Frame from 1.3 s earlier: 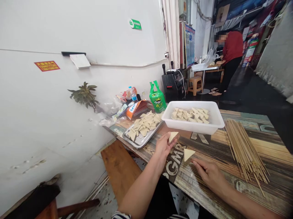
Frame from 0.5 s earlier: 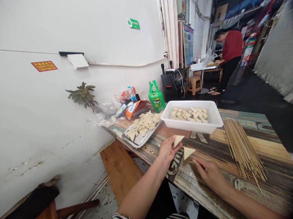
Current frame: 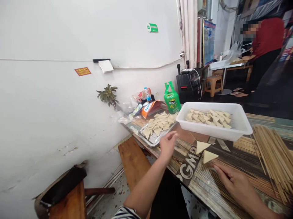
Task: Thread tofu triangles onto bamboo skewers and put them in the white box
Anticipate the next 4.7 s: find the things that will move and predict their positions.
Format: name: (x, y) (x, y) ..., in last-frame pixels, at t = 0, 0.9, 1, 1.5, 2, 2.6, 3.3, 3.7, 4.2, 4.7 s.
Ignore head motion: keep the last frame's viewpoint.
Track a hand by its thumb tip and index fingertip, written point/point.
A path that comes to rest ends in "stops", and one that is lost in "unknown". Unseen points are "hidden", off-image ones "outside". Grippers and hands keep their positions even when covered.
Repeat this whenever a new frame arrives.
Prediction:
tofu triangle: (209, 156) (208, 157) (208, 156) (205, 160) (203, 163) (204, 162) (207, 159) (204, 163) (205, 165) (204, 166)
tofu triangle: (201, 147) (201, 147) (201, 147) (197, 150) (195, 152) (196, 152) (199, 148) (195, 152) (196, 154) (194, 156)
bamboo skewer: (205, 151) (204, 151) (204, 152) (199, 155) (198, 157) (199, 156) (202, 154) (199, 157) (200, 159) (198, 160)
left hand: (175, 135)/(174, 133) (151, 136)/(151, 135) (152, 134)/(152, 133) (181, 136)/(180, 135) (179, 135)/(179, 134) (177, 134)/(178, 133) (174, 130)/(185, 131) (172, 129)/(188, 129) (168, 126)/(185, 125) (169, 127)/(184, 126)
right hand: (216, 170)/(210, 166) (214, 168)/(208, 166) (214, 167)/(207, 166) (213, 173)/(206, 172) (212, 174)/(207, 178) (212, 173)/(206, 174) (214, 173)/(208, 169) (213, 176)/(205, 173) (214, 179)/(206, 176) (213, 180)/(205, 176)

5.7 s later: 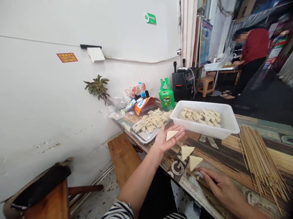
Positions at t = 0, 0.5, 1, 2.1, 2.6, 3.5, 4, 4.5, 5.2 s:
tofu triangle: (195, 161) (195, 161) (196, 159) (196, 159) (197, 158) (210, 146) hidden hidden hidden
tofu triangle: (186, 151) (187, 151) (188, 149) (189, 149) (189, 148) (203, 136) hidden hidden hidden
tofu triangle: (171, 134) (174, 135) (175, 134) (179, 135) (181, 136) (199, 127) hidden hidden hidden
bamboo skewer: (190, 155) (190, 155) (191, 153) (192, 153) (193, 152) (207, 140) hidden hidden hidden
left hand: (164, 124)/(179, 124) (174, 125)/(184, 128) (174, 127)/(180, 132) (177, 133)/(177, 132) (180, 134)/(180, 134) (170, 134)/(172, 134) (144, 135)/(145, 134) (133, 126)/(132, 126) (142, 123)/(141, 121)
right hand: (202, 174)/(196, 172) (202, 174)/(196, 171) (203, 171)/(197, 168) (203, 171)/(197, 168) (204, 170)/(197, 167) (216, 157)/(209, 155) unknown

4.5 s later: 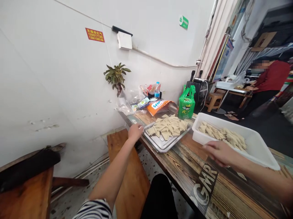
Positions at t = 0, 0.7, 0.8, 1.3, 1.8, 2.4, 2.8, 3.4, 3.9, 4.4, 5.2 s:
bamboo skewer: hidden hidden hidden hidden hidden hidden hidden hidden hidden outside (243, 195)
bamboo skewer: hidden hidden hidden hidden hidden hidden hidden hidden hidden outside (243, 195)
metal tray of tofu triangles: (167, 130) (169, 130) (169, 131) (169, 129) (160, 134) (192, 197) (239, 218) (245, 200) (252, 204) stops
left hand: (144, 127)/(143, 126) (153, 125)/(151, 123) (153, 125)/(152, 123) (156, 124)/(153, 125) (143, 127)/(140, 129) (162, 156)/(157, 154) (192, 163)/(187, 162) (201, 147)/(202, 149) (185, 139)/(186, 139) (202, 151)/(198, 149) (222, 157)/(223, 152)

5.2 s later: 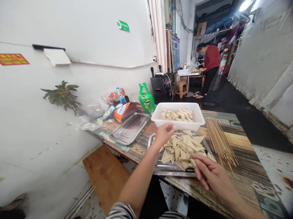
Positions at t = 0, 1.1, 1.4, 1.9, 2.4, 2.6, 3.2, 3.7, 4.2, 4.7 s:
bamboo skewer: (185, 150) (174, 163) (176, 163) (176, 162) (176, 163) (176, 163) (177, 164) (178, 164) (178, 163) (184, 157)
bamboo skewer: (185, 150) (174, 163) (176, 163) (176, 162) (176, 163) (176, 163) (177, 164) (178, 164) (178, 163) (184, 157)
tofu triangle: hidden (163, 140) (164, 140) (165, 141) (165, 142) (166, 142) (167, 145) (171, 146) (173, 149) (189, 164)
left hand: (174, 131)/(175, 127) (162, 140)/(160, 141) (162, 140)/(161, 141) (163, 141)/(162, 141) (163, 141)/(163, 141) (164, 142)/(164, 142) (165, 141)/(165, 143) (168, 143)/(169, 144) (170, 145)/(171, 147) (184, 158)/(186, 161)
right hand: (197, 162)/(191, 155) (187, 188)/(181, 175) (187, 187)/(181, 175) (188, 186)/(182, 175) (188, 186)/(183, 176) (189, 186)/(183, 176) (190, 188)/(184, 177) (189, 187)/(183, 176) (188, 185)/(183, 175) (192, 176)/(188, 174)

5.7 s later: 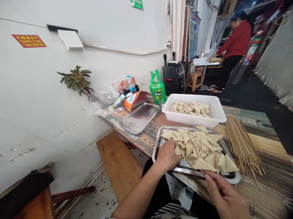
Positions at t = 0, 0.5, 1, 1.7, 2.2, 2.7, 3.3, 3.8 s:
bamboo skewer: (196, 153) (196, 151) (184, 162) (184, 160) (184, 160) (185, 160) (191, 158) (192, 153)
bamboo skewer: (196, 153) (196, 151) (184, 162) (184, 160) (184, 160) (185, 160) (191, 158) (192, 153)
tofu triangle: (202, 165) (203, 166) (192, 177) (192, 174) (193, 174) (193, 173) (195, 168) (199, 167)
tofu triangle: (178, 150) (174, 149) (170, 138) (172, 139) (173, 139) (177, 141) (189, 154) (193, 156)
left hand: (180, 157)/(177, 146) (177, 150)/(177, 145) (169, 136)/(168, 136) (171, 136)/(170, 137) (171, 137)/(170, 137) (175, 140)/(174, 140) (187, 150)/(189, 151) (171, 139)/(173, 134)
right hand: (207, 179)/(202, 174) (208, 181)/(204, 175) (198, 190)/(192, 184) (198, 189)/(193, 182) (199, 189)/(192, 182) (198, 188)/(193, 181) (199, 182)/(194, 174) (204, 181)/(199, 174)

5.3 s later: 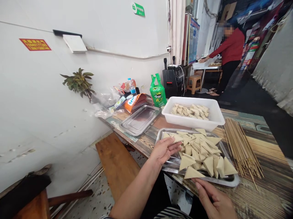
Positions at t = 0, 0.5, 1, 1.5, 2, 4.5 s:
left hand: (175, 139)/(174, 139) (177, 140)/(176, 142) (177, 139)/(175, 139) (179, 140)/(177, 140) (178, 140)/(179, 140) (182, 103)/(181, 104)
right hand: (197, 188)/(192, 181) (197, 187)/(191, 180) (197, 185)/(190, 179) (197, 184)/(190, 177) (198, 185)/(192, 176) (203, 103)/(200, 104)

